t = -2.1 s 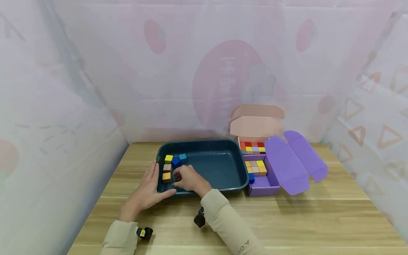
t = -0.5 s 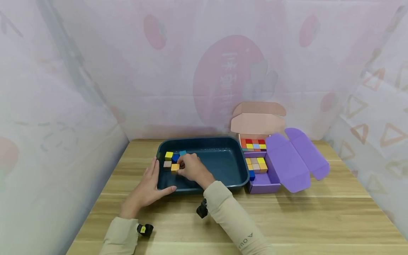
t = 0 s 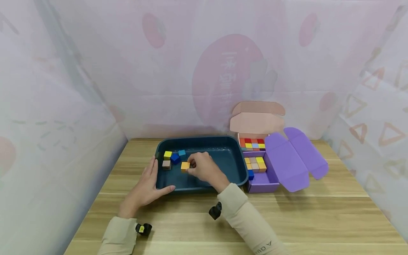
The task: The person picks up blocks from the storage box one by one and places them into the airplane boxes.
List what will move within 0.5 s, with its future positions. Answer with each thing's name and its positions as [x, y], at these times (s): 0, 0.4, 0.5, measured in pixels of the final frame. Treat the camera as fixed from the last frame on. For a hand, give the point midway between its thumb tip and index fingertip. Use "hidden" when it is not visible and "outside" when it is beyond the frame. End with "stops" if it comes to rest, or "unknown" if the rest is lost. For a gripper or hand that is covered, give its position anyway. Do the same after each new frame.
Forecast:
orange cube block: [185, 167] [197, 167] hidden
right hand: [182, 167] [193, 168] unknown

